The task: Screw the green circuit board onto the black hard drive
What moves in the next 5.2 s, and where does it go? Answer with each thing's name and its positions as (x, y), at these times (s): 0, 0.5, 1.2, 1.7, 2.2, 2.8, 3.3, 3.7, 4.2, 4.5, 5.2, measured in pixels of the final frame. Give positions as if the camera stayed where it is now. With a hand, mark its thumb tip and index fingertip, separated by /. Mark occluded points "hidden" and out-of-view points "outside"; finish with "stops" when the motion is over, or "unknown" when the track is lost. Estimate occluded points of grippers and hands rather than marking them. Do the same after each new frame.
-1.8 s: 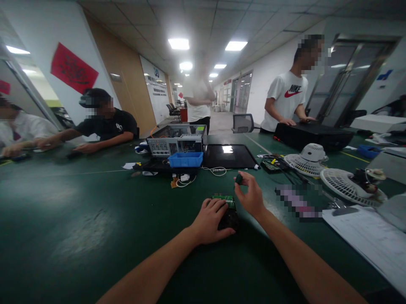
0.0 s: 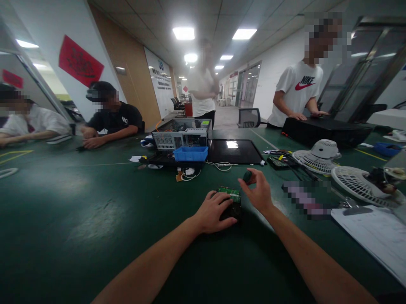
dark green-handled screwdriver: (247, 177) (247, 177) (246, 177) (258, 172) (242, 189) (241, 189) (241, 189) (242, 189) (244, 188) (251, 182) (248, 186)
left hand: (236, 222)/(236, 202) (158, 186)/(159, 188) (157, 199)/(157, 198) (178, 185)/(179, 185) (231, 187)/(231, 185) (233, 188)/(231, 187) (234, 188)/(231, 187) (235, 189)/(232, 187) (235, 187)/(235, 185) (228, 182)/(226, 186) (248, 222)/(235, 198)
right hand: (241, 180)/(248, 169) (241, 180)/(247, 168) (243, 180)/(248, 167) (253, 174)/(257, 161) (233, 189)/(231, 188) (232, 190)/(232, 190) (233, 190)/(232, 190) (234, 190)/(233, 191) (237, 189)/(236, 189) (245, 183)/(244, 184) (240, 188)/(241, 190)

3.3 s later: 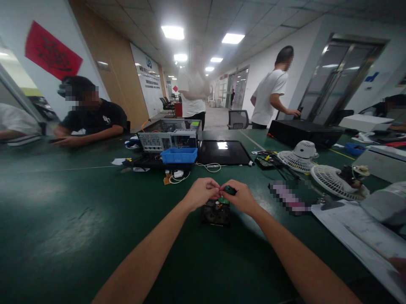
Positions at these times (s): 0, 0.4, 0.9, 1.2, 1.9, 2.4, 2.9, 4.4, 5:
black hard drive with green circuit board: (217, 210) (217, 210) (217, 210) (217, 210) (218, 205) (217, 204) (214, 202) (217, 202) (223, 200)
dark green-handled screwdriver: (230, 190) (230, 190) (232, 189) (239, 182) (236, 186) (236, 187) (236, 187) (234, 195) (248, 175)
left hand: (222, 189)/(220, 189) (224, 190)/(221, 189) (224, 188)/(224, 186) (216, 184)/(215, 187) (237, 222)/(224, 199) (231, 224)/(222, 199) (219, 227)/(220, 199) (210, 226)/(222, 202) (219, 219)/(225, 202)
right hand: (222, 191)/(221, 191) (223, 191)/(222, 193) (225, 190)/(224, 190) (233, 184)/(233, 185) (229, 189)/(230, 191) (230, 190)/(232, 192) (230, 190)/(232, 192) (232, 198)/(232, 200) (244, 170)/(244, 175)

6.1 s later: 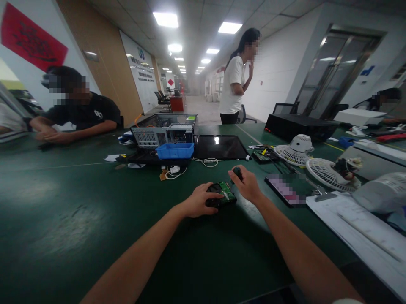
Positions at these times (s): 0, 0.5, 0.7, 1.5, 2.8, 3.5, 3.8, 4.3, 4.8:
right hand: (231, 172)/(233, 175) (235, 171)/(231, 164) (239, 168)/(232, 167) (237, 167)/(232, 166) (237, 171)/(230, 176) (236, 170)/(230, 171) (238, 169)/(236, 172) (240, 169)/(234, 174) (236, 170)/(230, 173)

